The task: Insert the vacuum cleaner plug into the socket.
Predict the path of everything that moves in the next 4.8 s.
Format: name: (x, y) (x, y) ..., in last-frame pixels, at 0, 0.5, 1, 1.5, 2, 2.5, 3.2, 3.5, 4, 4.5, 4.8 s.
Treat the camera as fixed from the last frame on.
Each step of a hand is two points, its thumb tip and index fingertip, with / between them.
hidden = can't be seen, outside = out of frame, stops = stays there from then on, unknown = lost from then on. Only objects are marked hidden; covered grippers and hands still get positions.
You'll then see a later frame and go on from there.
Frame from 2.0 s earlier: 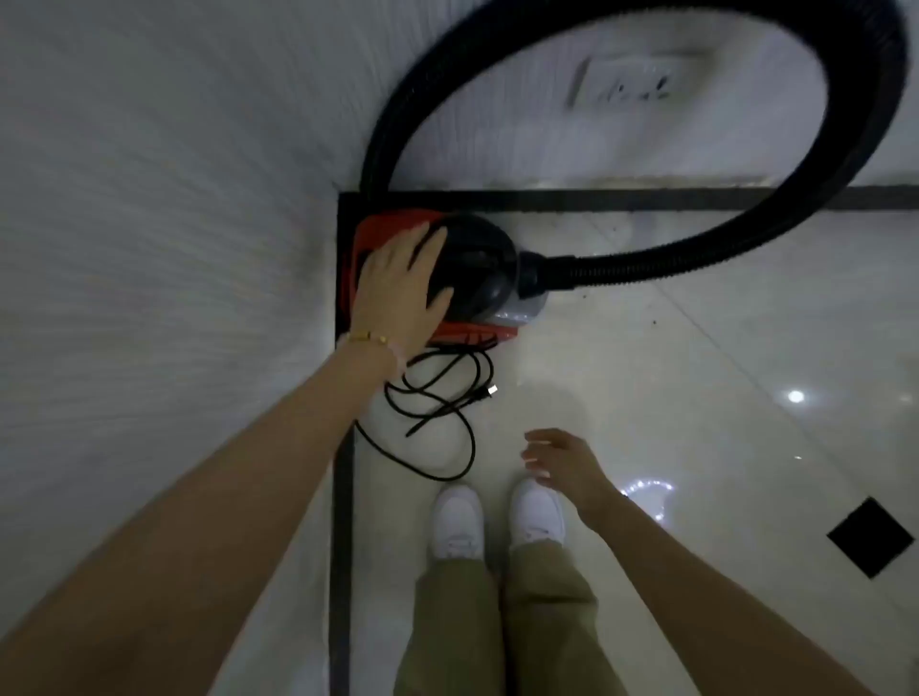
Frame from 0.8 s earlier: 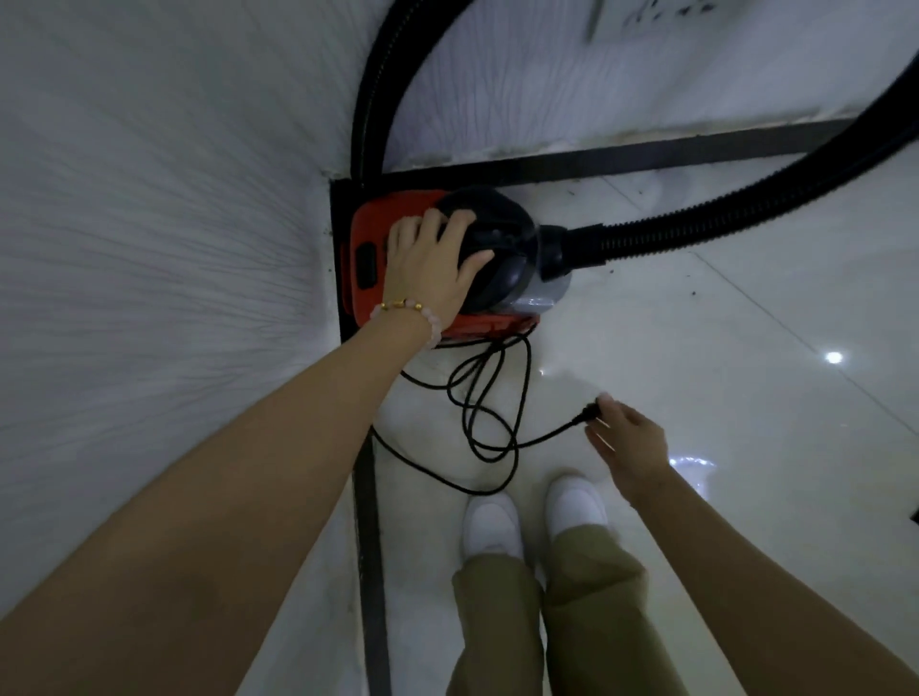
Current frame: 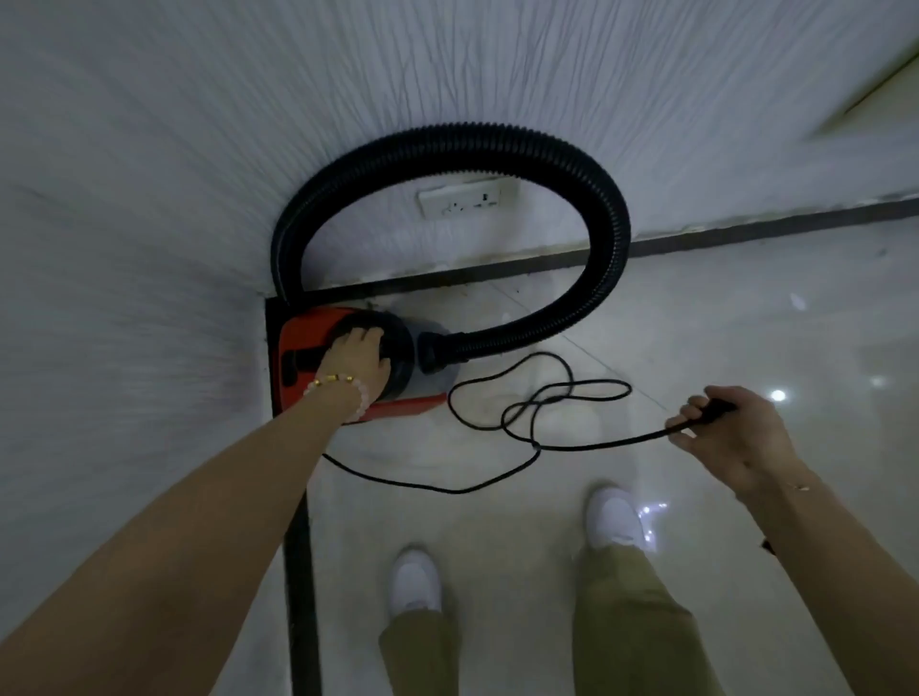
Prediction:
black power plug with cord: (715, 410) (683, 271) (536, 224) (504, 227) (487, 226) (485, 224) (485, 228) (485, 226) stops
left hand: (384, 356)/(373, 328) (380, 347)/(363, 342) (388, 329)/(375, 345) (386, 329)/(378, 349) (386, 328)/(376, 347) (387, 328)/(378, 347) stops
right hand: (695, 384)/(716, 398) (675, 270)/(655, 279) (530, 225)/(518, 236) (503, 231)/(488, 242) (483, 229)/(472, 242) (481, 221)/(470, 239) (481, 218)/(469, 236) (480, 219)/(467, 235) stops

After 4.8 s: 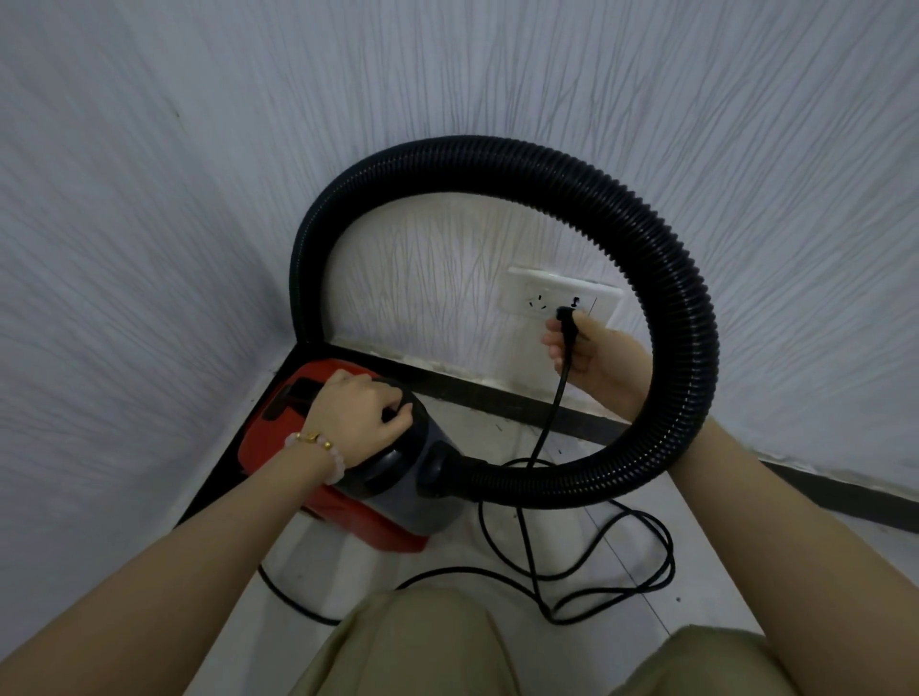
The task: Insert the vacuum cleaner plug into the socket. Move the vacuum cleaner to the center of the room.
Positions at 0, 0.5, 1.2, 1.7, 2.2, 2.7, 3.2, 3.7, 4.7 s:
red and black vacuum cleaner: (353, 453) (354, 453) (408, 548) hidden hidden hidden hidden hidden hidden
left hand: (407, 403)/(379, 424) (413, 415)/(386, 418) (466, 572)/(382, 541) unknown
right hand: (568, 317)/(544, 329) (614, 202)/(570, 230) unknown

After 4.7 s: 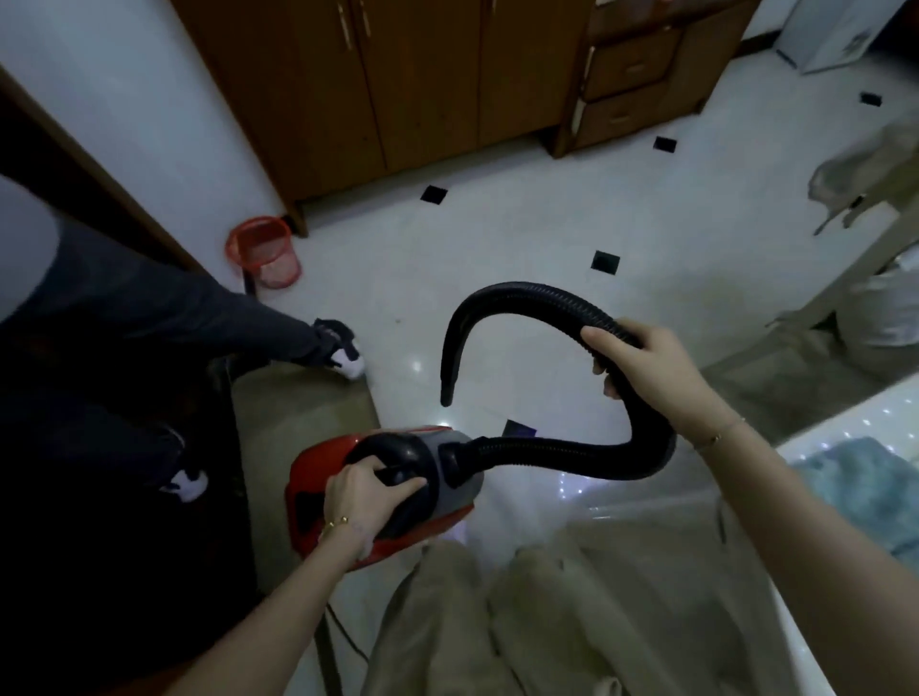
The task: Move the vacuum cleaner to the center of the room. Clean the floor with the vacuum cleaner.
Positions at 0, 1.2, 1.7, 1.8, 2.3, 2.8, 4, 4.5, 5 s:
red and black vacuum cleaner: (382, 488) (541, 264) (577, 303) (579, 313) (575, 330) (573, 333) (578, 338) stops
black ribbed vacuum hose: (617, 349) (729, 231) (729, 311) (727, 327) (700, 361) (692, 332) (652, 293) (656, 299) (660, 335)
left hand: (424, 478)/(393, 478) (567, 259)/(547, 257) (597, 304)/(583, 298) (598, 314)/(586, 308) (592, 340)/(584, 334) (584, 334)/(584, 332) (549, 328)/(556, 310) (661, 283)/(655, 299) (681, 339)/(674, 336)
right hand: (583, 326)/(587, 348) (727, 230)/(712, 245) (724, 312)/(710, 319) (719, 329)/(705, 334) (690, 365)/(678, 370) (680, 337)/(675, 344) (648, 300)/(653, 307) (640, 319)/(646, 321) (647, 327)/(649, 339)

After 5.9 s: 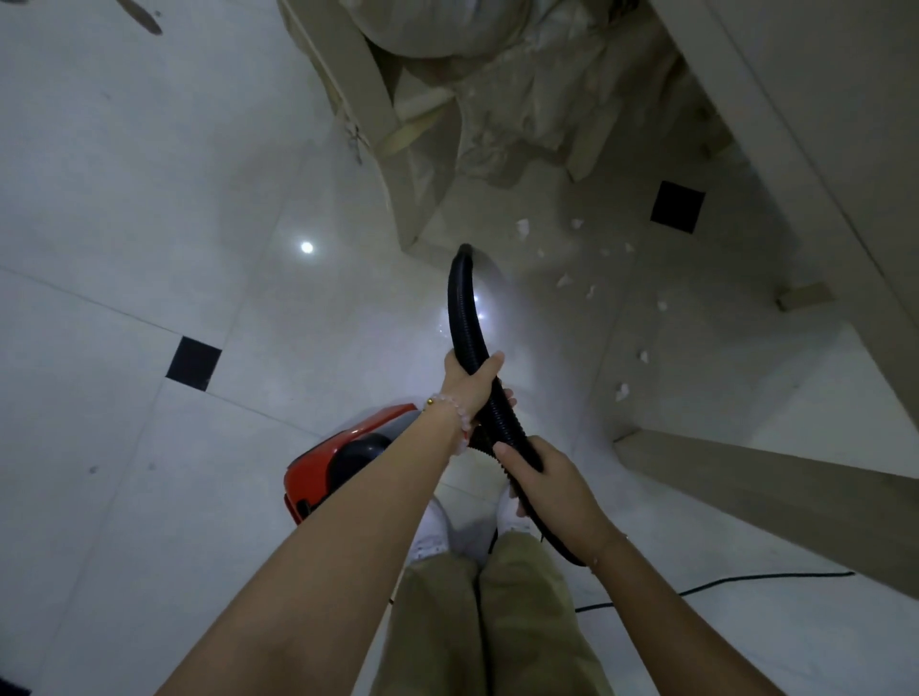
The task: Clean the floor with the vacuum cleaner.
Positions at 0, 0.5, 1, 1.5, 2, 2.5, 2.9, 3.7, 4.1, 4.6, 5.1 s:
black ribbed vacuum hose: (497, 413) (498, 382) (478, 342) (483, 352) (467, 377) (499, 433) (501, 421) (506, 416) (511, 441) (513, 422) (515, 423)
left hand: (507, 356)/(483, 352) (500, 328)/(475, 312) (478, 298)/(469, 286) (491, 311)/(487, 296) (473, 340)/(467, 326) (514, 408)/(506, 384) (513, 387)/(503, 365) (512, 373)/(506, 346) (523, 406)/(520, 383) (523, 384)/(512, 368) (522, 384)/(500, 367)
right hand: (497, 444)/(499, 466) (487, 378)/(489, 404) (463, 330)/(465, 361) (470, 341)/(473, 371) (453, 374)/(460, 402) (486, 453)/(482, 476) (496, 435)/(490, 458) (494, 430)/(488, 452) (494, 463)/(487, 483) (506, 436)/(498, 460) (510, 435)/(501, 456)

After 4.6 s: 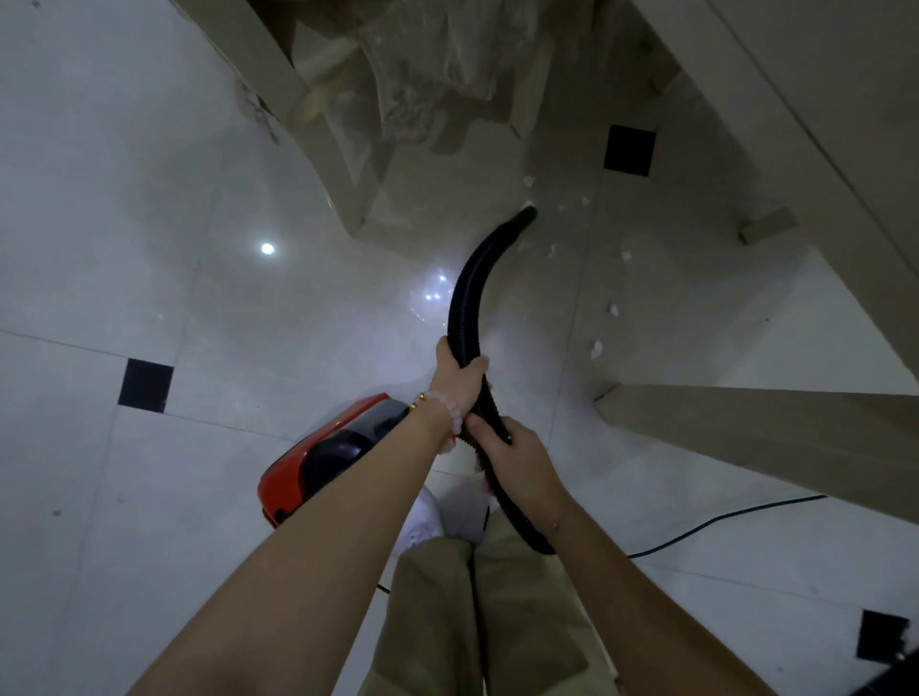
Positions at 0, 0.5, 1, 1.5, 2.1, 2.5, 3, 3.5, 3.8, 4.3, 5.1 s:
black ribbed vacuum hose: (478, 397) (481, 398) (499, 389) (515, 385) (490, 383) (473, 421) (463, 436) (473, 420) (478, 396) (487, 415) (507, 426)
left hand: (485, 356)/(471, 341) (483, 357)/(459, 341) (514, 362)/(495, 331) (533, 357)/(518, 330) (493, 346)/(484, 330) (489, 399)/(462, 371) (484, 415)/(458, 388) (485, 376)/(460, 362) (494, 347)/(471, 335) (503, 403)/(483, 377) (533, 453)/(506, 408)
right hand: (470, 414)/(466, 440) (474, 413)/(469, 436) (490, 403)/(481, 431) (504, 393)/(491, 422) (482, 405)/(476, 430) (463, 460)/(455, 460) (531, 394)/(514, 398) (501, 443)/(477, 461) (495, 414)/(466, 437) (498, 340)/(474, 363) (482, 353)/(485, 346)

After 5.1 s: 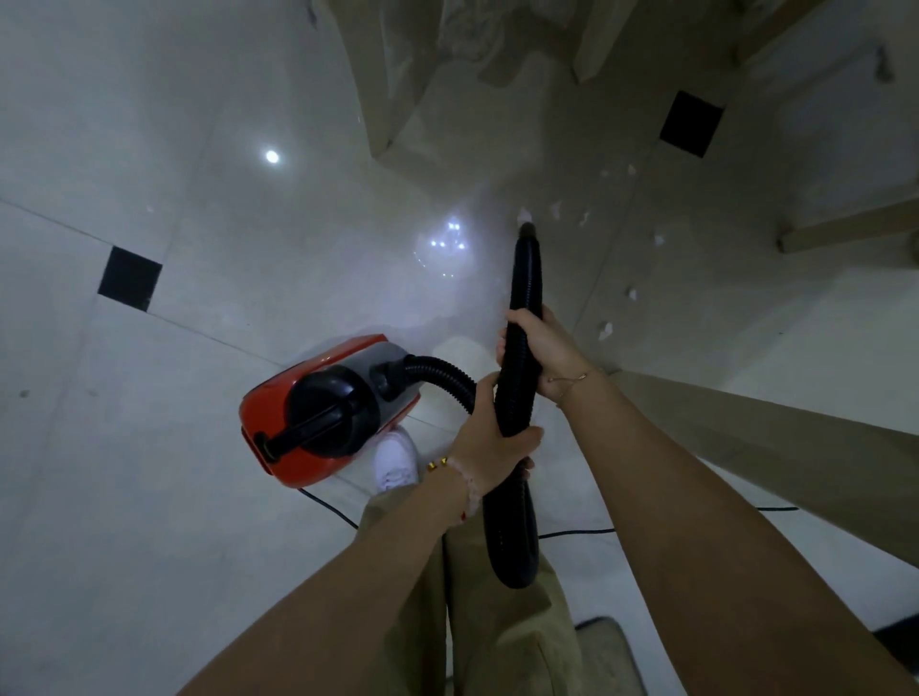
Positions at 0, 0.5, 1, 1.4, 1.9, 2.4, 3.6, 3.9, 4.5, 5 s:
black ribbed vacuum hose: (515, 395) (523, 381) (542, 386) (554, 385) (564, 384) (570, 404) (560, 498) (571, 488) (584, 465) (597, 448)
left hand: (539, 427)/(518, 376) (545, 411)/(525, 360) (559, 420)/(545, 367) (571, 420)/(555, 367) (577, 418)/(564, 366) (597, 481)/(580, 449) (555, 569)/(546, 558) (577, 554)/(563, 541) (588, 534)/(569, 525) (612, 503)/(595, 492)
right hand: (503, 313)/(507, 307) (521, 298)/(526, 282) (548, 309)/(553, 294) (561, 312)/(564, 301) (570, 317)/(575, 314) (576, 331)/(579, 330) (592, 425)/(587, 421) (606, 401)/(603, 398) (614, 387)/(611, 384) (606, 361)/(603, 370)

